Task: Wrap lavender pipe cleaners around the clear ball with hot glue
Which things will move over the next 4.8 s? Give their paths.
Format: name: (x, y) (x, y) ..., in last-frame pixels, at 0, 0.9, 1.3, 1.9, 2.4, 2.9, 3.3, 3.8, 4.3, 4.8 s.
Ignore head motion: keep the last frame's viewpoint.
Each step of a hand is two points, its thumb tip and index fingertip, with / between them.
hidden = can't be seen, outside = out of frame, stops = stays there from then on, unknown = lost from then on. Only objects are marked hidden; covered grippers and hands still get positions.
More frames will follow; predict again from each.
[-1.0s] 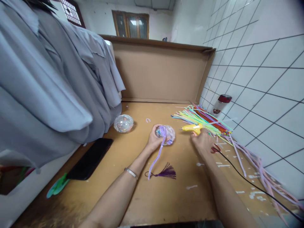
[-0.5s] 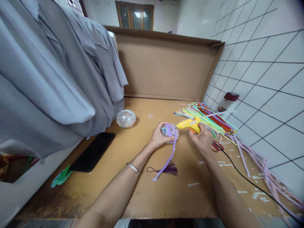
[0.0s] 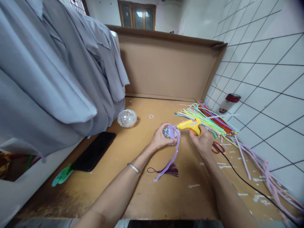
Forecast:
yellow hot glue gun: (190, 125) (190, 125) (191, 125) (191, 125) (191, 125) (192, 125) (192, 125) (192, 124) (195, 128) (190, 134)

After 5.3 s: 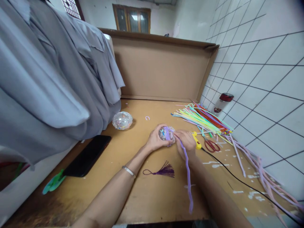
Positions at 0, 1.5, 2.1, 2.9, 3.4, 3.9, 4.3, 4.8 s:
lavender pipe cleaner: (186, 158) (189, 155) (187, 156) (188, 156) (187, 156) (186, 155) (185, 154) (185, 152)
left hand: (172, 142)/(167, 127) (169, 142)/(167, 128) (170, 141)/(167, 127) (172, 141)/(169, 127) (172, 141)/(170, 130) (173, 151)/(171, 129) (173, 145)/(170, 129) (170, 142)/(167, 127)

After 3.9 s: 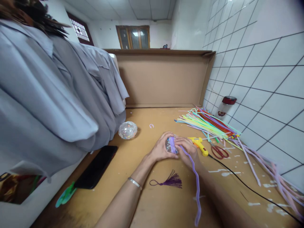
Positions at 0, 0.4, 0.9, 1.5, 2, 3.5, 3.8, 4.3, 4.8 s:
clear faceted ball: (172, 145) (172, 144) (171, 141) (166, 140) (168, 141) (170, 143) stops
lavender pipe cleaner: (192, 163) (191, 162) (191, 160) (143, 131) (147, 140) (148, 144) (155, 139) (155, 139) (157, 142)
yellow hot glue gun: (199, 143) (199, 143) (199, 143) (192, 140) (193, 140) (187, 131) stops
left hand: (179, 160)/(175, 137) (178, 153)/(174, 137) (175, 150)/(171, 134) (170, 143)/(163, 131) (173, 144)/(165, 133) (174, 146)/(168, 134) stops
right hand: (177, 146)/(173, 145) (177, 145)/(173, 145) (176, 147)/(173, 147) (188, 138)/(187, 135) (192, 143)/(201, 143) (188, 137)/(193, 133) stops

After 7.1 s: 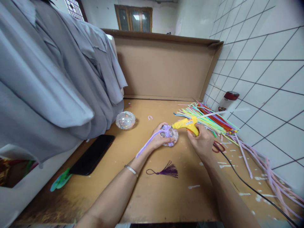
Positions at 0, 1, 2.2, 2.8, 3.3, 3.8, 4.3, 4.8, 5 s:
lavender pipe cleaner: (152, 138) (153, 138) (151, 134) (158, 145) (191, 142) (191, 142) (191, 145) (188, 147) (187, 148)
yellow hot glue gun: (187, 124) (188, 123) (192, 124) (196, 130) stops
right hand: (189, 129)/(192, 127) (190, 130)/(193, 127) (193, 128)/(198, 127) (180, 130)/(181, 121) (180, 132)/(176, 132) (178, 135)/(175, 135) (176, 136)/(174, 137) (175, 137)/(172, 137) (174, 138)/(172, 139)

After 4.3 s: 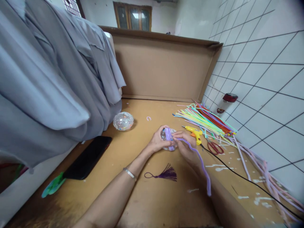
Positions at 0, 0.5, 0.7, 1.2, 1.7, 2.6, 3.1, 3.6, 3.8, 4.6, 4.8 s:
left hand: (173, 143)/(169, 129) (172, 143)/(170, 129) (172, 143)/(169, 129) (172, 142)/(170, 128) (172, 142)/(170, 126) (173, 142)/(171, 130) (174, 142)/(171, 131) (174, 142)/(170, 130) (174, 142)/(171, 130) (176, 150)/(173, 132) (176, 154)/(174, 131)

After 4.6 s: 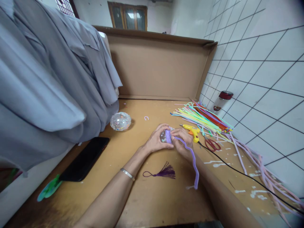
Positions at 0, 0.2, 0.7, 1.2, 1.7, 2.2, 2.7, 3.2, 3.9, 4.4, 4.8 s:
lavender pipe cleaner: (187, 146) (187, 147) (186, 148) (165, 142) (152, 130) (149, 129) (150, 122) (148, 121) (150, 125) stops
yellow hot glue gun: (193, 130) (193, 130) (193, 130) (193, 130) (193, 130) (193, 130) (191, 129) (193, 120) (186, 119) (183, 121) (183, 121)
left hand: (174, 148)/(171, 130) (174, 152)/(171, 130) (173, 147)/(171, 129) (174, 144)/(169, 128) (172, 141)/(168, 128) (172, 141)/(167, 128) (169, 137)/(164, 127) (168, 136)/(163, 125) (170, 136)/(164, 124) (171, 138)/(165, 125) (171, 138)/(166, 126)
right hand: (173, 137)/(171, 137) (174, 137)/(172, 137) (174, 137)/(172, 137) (175, 134)/(172, 130) (176, 134)/(173, 134) (174, 134)/(170, 132) (189, 133)/(198, 134) (195, 129)/(197, 123) (184, 125)/(188, 125) (184, 127)/(188, 125) (184, 127)/(187, 127)

